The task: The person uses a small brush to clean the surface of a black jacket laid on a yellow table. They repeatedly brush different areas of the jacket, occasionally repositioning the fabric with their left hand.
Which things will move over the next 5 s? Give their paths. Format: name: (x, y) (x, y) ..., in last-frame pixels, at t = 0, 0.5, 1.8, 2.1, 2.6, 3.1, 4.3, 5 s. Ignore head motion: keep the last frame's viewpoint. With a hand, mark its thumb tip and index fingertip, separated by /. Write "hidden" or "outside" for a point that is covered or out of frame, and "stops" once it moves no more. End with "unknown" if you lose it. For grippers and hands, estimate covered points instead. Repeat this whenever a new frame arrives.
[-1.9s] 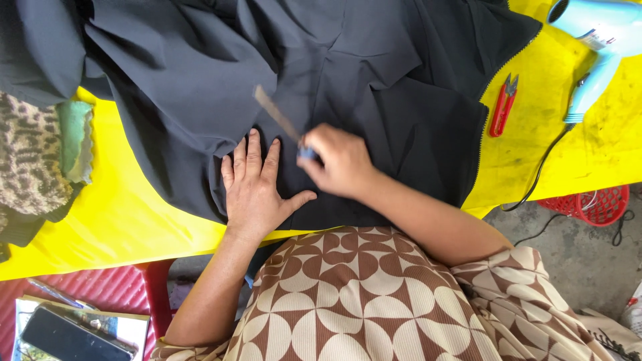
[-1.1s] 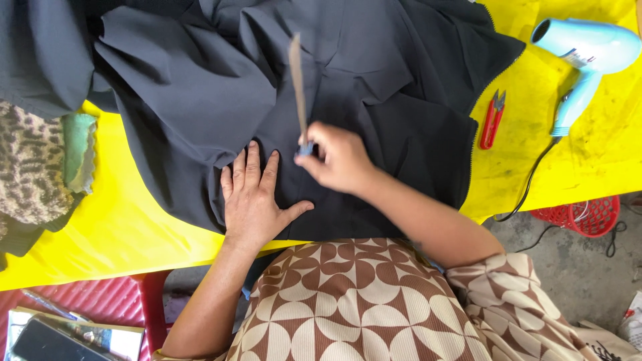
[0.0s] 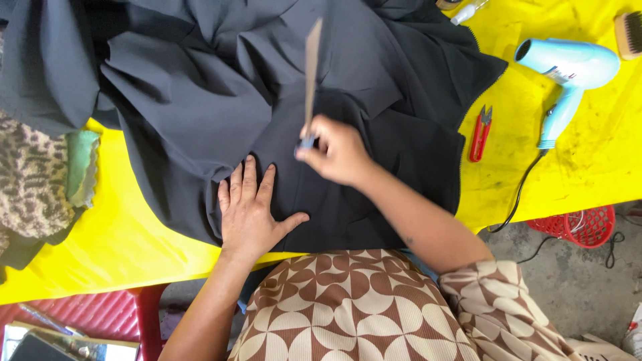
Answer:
wooden stick brush with blue cloth tip: (310, 88) (317, 88) (314, 87) (333, 78) (342, 70) (342, 69) (301, 72) (317, 74)
right hand: (299, 154)/(305, 137) (296, 150)/(304, 133) (310, 122)/(315, 110) (310, 133)/(318, 120) (312, 129)/(319, 111) (306, 129)/(315, 111) (290, 122)/(299, 109) (299, 127)/(303, 112)

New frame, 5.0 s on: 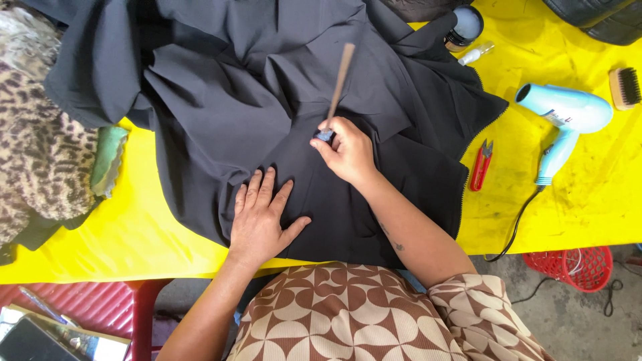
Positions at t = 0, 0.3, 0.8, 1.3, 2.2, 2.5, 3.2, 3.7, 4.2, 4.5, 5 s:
wooden stick brush with blue cloth tip: (336, 95) (335, 130) (370, 100) (363, 121) (340, 134) (342, 137) (349, 133) (353, 125) (355, 121) (350, 119) (318, 213)
black fabric jacket: (289, 108) (289, 108) (289, 108) (289, 108) (271, 132) (270, 134) (273, 139) (277, 140) (278, 137) (280, 130) (285, 127)
left hand: (309, 221)/(290, 183) (304, 225)/(295, 200) (319, 206)/(315, 177) (327, 160)/(333, 129) (270, 266)/(268, 263) (281, 243)/(285, 243) (276, 228)/(300, 222) (289, 260)/(302, 254) (297, 276)/(311, 268) (290, 281)/(297, 271) (286, 256)/(278, 225)
right hand: (314, 142)/(319, 129) (309, 174)/(318, 159) (326, 140)/(332, 127) (315, 181)/(320, 161) (302, 184)/(309, 168) (302, 186)/(309, 169) (308, 182)/(314, 169) (317, 166)/(323, 156) (317, 165)/(322, 153) (315, 164)/(319, 152) (292, 252)/(288, 232)

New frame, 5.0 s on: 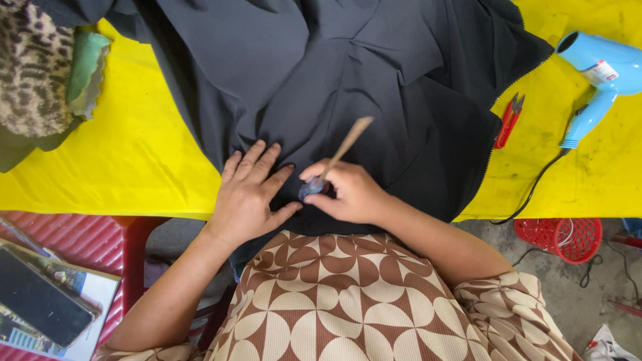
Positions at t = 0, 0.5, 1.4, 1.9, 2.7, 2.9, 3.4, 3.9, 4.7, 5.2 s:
wooden stick brush with blue cloth tip: (336, 157) (383, 67) (422, 44) (381, 109) (397, 105) (326, 177) (370, 114) (347, 138) (338, 158) (326, 184)
black fabric jacket: (305, 56) (304, 59) (304, 59) (321, 37) (316, 61) (317, 62) (314, 49) stops
left hand: (297, 202)/(291, 169) (304, 211)/(289, 161) (353, 124)/(349, 79) (375, 73)/(372, 30) (315, 223)/(317, 213) (311, 229)/(314, 223) (316, 230)/(310, 219) (319, 232)/(309, 221) (320, 232)/(311, 218) (318, 229)/(309, 224)
right hand: (305, 198)/(302, 176) (329, 120)/(335, 108) (354, 92)/(360, 80) (323, 171)/(326, 156) (340, 151)/(343, 135) (310, 210)/(314, 193) (325, 166)/(329, 148) (313, 177)/(318, 163) (307, 198)/(316, 186) (310, 213)/(315, 203)

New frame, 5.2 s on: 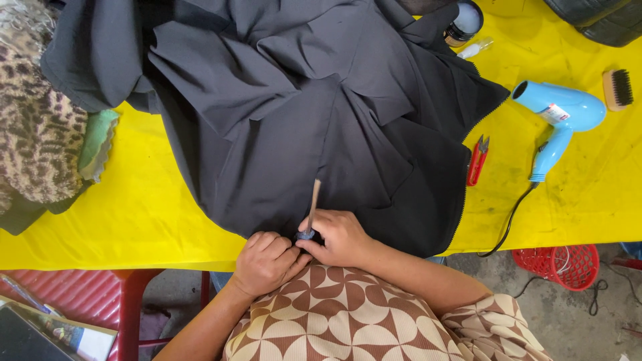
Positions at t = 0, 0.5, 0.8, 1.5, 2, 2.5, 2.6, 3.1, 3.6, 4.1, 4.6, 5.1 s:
wooden stick brush with blue cloth tip: (311, 212) (313, 209) (326, 191) (333, 182) (335, 164) (333, 147) (340, 151) (366, 128) (326, 154) (324, 159) stops
left hand: (306, 255)/(298, 251) (312, 253)/(293, 254) (312, 256)/(296, 249) (313, 256)/(295, 251) (312, 257)/(295, 251) (310, 259)/(297, 246) (310, 263)/(300, 230) (313, 248)/(300, 222) (315, 251)/(301, 219) (316, 250)/(300, 214) (316, 248)/(302, 219) (315, 248)/(298, 222)
right hand: (297, 240)/(302, 229) (296, 242)/(304, 229) (302, 220)/(311, 210) (303, 215)/(310, 205) (307, 195)/(314, 184) (307, 181)/(316, 173) (303, 189)/(312, 179) (318, 166)/(324, 152) (305, 185)/(311, 174) (298, 200)/(308, 187) (298, 202)/(311, 193) (296, 200)/(309, 192)

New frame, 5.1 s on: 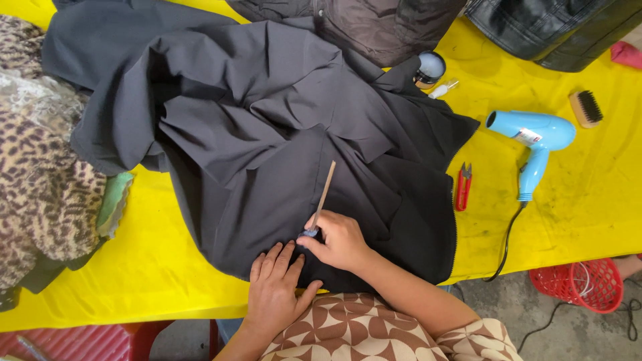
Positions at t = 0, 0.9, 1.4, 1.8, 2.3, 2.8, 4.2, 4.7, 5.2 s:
wooden stick brush with blue cloth tip: (321, 201) (323, 170) (318, 176) (303, 199) (296, 200) (304, 200) (313, 168) (318, 163) (312, 180)
right hand: (299, 238)/(310, 230) (301, 211)/(311, 201) (298, 214)/(308, 203) (288, 233)/(300, 222) (288, 233)/(298, 224) (289, 233)/(298, 221) (298, 204)/(307, 194) (299, 199)/(310, 190) (298, 213)/(308, 203)

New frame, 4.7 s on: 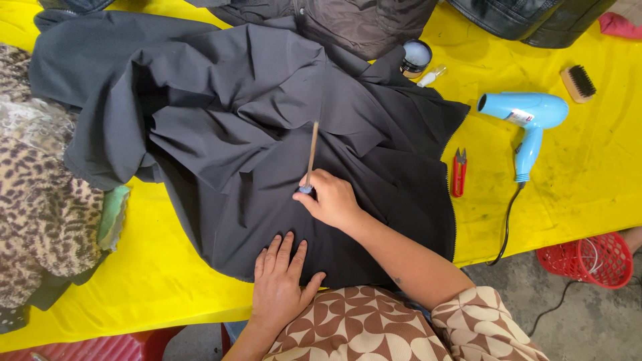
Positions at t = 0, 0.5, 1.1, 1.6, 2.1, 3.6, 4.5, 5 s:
wooden stick brush with blue cloth tip: (311, 158) (307, 176) (316, 173) (319, 175) (319, 177) (300, 228) (318, 196) (315, 189)
left hand: (321, 274)/(305, 244) (322, 275)/(305, 244) (322, 274)/(305, 245) (310, 266)/(307, 245) (306, 267)/(308, 251) (313, 261)/(303, 242) (316, 266)/(307, 243) (316, 266)/(305, 243)
right hand: (295, 195)/(305, 186) (296, 209)/(305, 199) (300, 205)/(309, 195) (300, 208)/(308, 197) (301, 210)/(310, 200) (307, 235)/(306, 230) (309, 210)/(308, 205) (306, 206)/(306, 195)

